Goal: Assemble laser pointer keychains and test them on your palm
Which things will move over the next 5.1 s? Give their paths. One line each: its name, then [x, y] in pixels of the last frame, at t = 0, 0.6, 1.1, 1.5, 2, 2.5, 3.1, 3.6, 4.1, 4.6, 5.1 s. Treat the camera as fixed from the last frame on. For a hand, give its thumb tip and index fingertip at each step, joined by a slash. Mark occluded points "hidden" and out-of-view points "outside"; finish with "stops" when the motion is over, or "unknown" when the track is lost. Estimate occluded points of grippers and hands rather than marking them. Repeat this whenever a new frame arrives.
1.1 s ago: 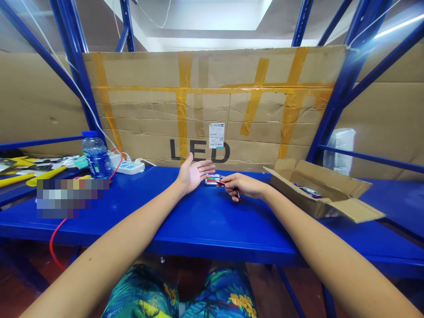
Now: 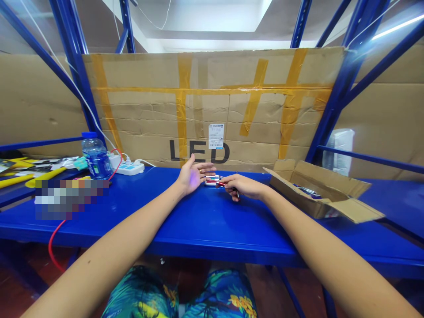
red laser pointer keychain: [220, 184] [220, 184] [220, 184] [220, 183] [220, 183] [219, 182] [218, 164] [216, 173] stops
left hand: [194, 153]/[213, 165] [195, 153]/[214, 165] [195, 153]/[214, 165] [194, 153]/[213, 165] [195, 153]/[214, 165] [217, 171]/[220, 172] [214, 163]/[215, 164] [211, 171]/[211, 172] [211, 173]/[212, 174] [211, 173]/[213, 174] [201, 172]/[202, 173]
right hand: [227, 191]/[221, 188] [226, 190]/[221, 188] [225, 189]/[218, 188] [224, 186]/[220, 187] [224, 187]/[220, 187] [221, 185]/[224, 185] [223, 166]/[224, 166] [223, 173]/[221, 173] [224, 173]/[221, 175] [225, 174]/[221, 176] [234, 175]/[231, 177]

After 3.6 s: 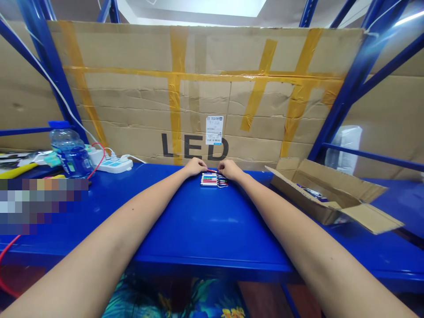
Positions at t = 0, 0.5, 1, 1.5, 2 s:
left hand: [207, 169]/[207, 169] [207, 171]/[208, 172] [206, 172]/[209, 172] [196, 170]/[197, 171] [185, 177]/[187, 178]
right hand: [220, 172]/[218, 171] [221, 172]/[218, 173] [222, 172]/[218, 174] [232, 174]/[229, 176] [235, 179]/[233, 180]

